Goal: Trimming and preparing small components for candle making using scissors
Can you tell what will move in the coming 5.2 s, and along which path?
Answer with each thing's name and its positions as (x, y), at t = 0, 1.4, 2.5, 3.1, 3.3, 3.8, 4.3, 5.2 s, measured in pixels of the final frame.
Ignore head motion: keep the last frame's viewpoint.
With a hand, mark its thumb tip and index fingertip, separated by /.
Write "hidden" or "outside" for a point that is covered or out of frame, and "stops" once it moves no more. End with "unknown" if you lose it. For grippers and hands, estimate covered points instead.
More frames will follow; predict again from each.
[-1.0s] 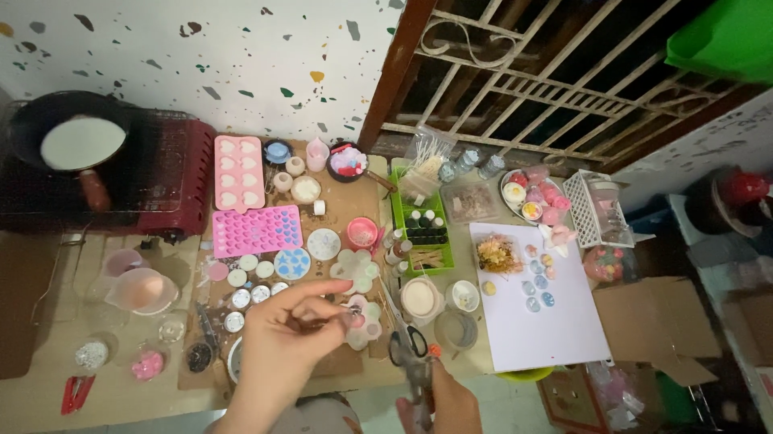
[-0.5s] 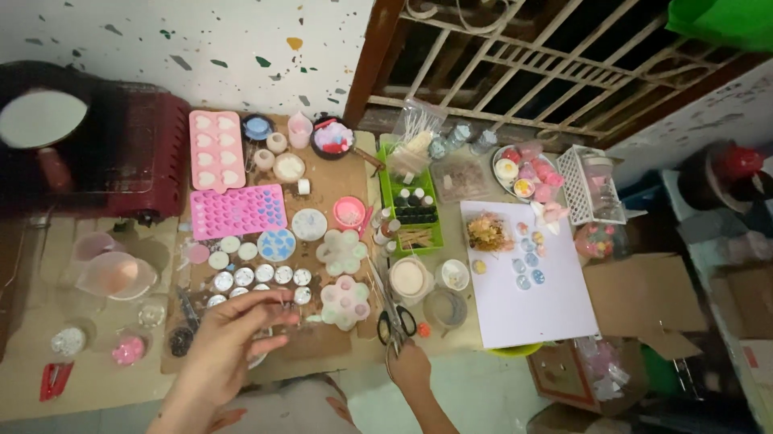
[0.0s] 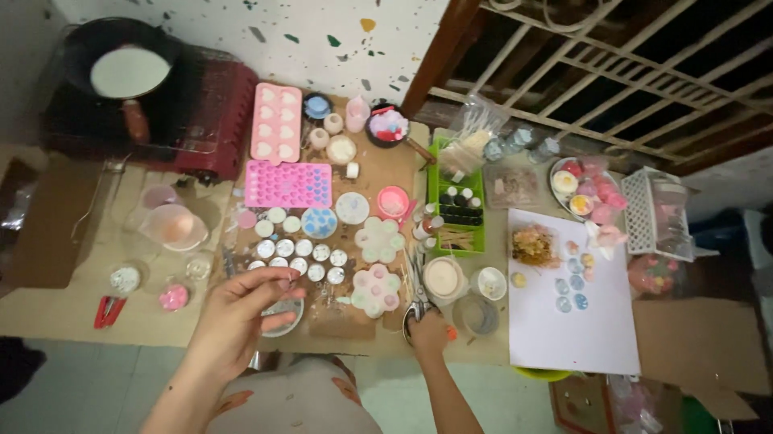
small candle wick with metal tab: (294, 281) (315, 323) hidden hidden hidden (347, 309) (341, 310) (316, 300)
white roll of adhesive dots: (351, 171) (351, 171) (361, 163) (342, 236) (306, 272) (271, 315) (249, 326) (246, 342)
left hand: (282, 285)/(292, 273) (311, 335)/(309, 309) (357, 175)/(359, 156) (333, 276)/(332, 257) (322, 307)/(298, 289) (275, 321)/(289, 279) (254, 332)/(267, 283) (267, 351)/(268, 295)
right hand: (414, 319)/(429, 317) (321, 334)/(323, 329) (381, 320)/(384, 316) (355, 285)/(361, 277) (351, 295)/(354, 288) (356, 314)/(355, 305) (347, 317)/(348, 306) (316, 312)/(322, 304)

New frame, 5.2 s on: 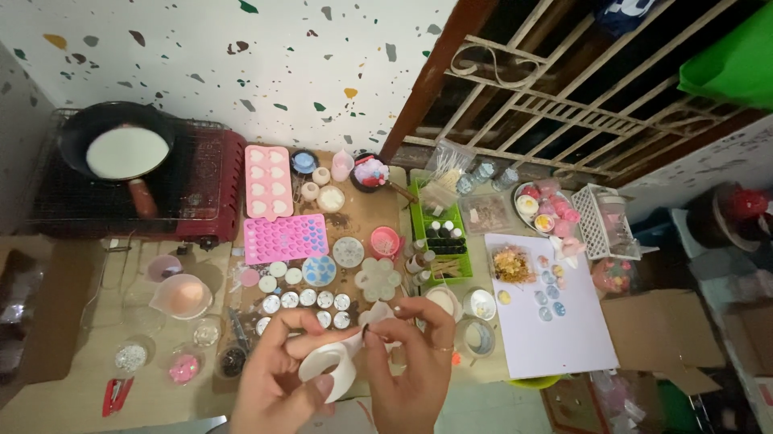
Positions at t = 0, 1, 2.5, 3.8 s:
small candle wick with metal tab: (365, 329) (359, 324) (343, 338) (353, 356)
white roll of adhesive dots: (327, 370) (317, 350) (288, 369) (298, 356)
left hand: (325, 385)/(316, 333) (328, 370)/(311, 306) (333, 360)/(308, 312) (339, 368)/(324, 308)
right hand: (366, 340)/(371, 332) (362, 336)/(367, 327) (343, 358)/(350, 342) (356, 376)/(362, 351)

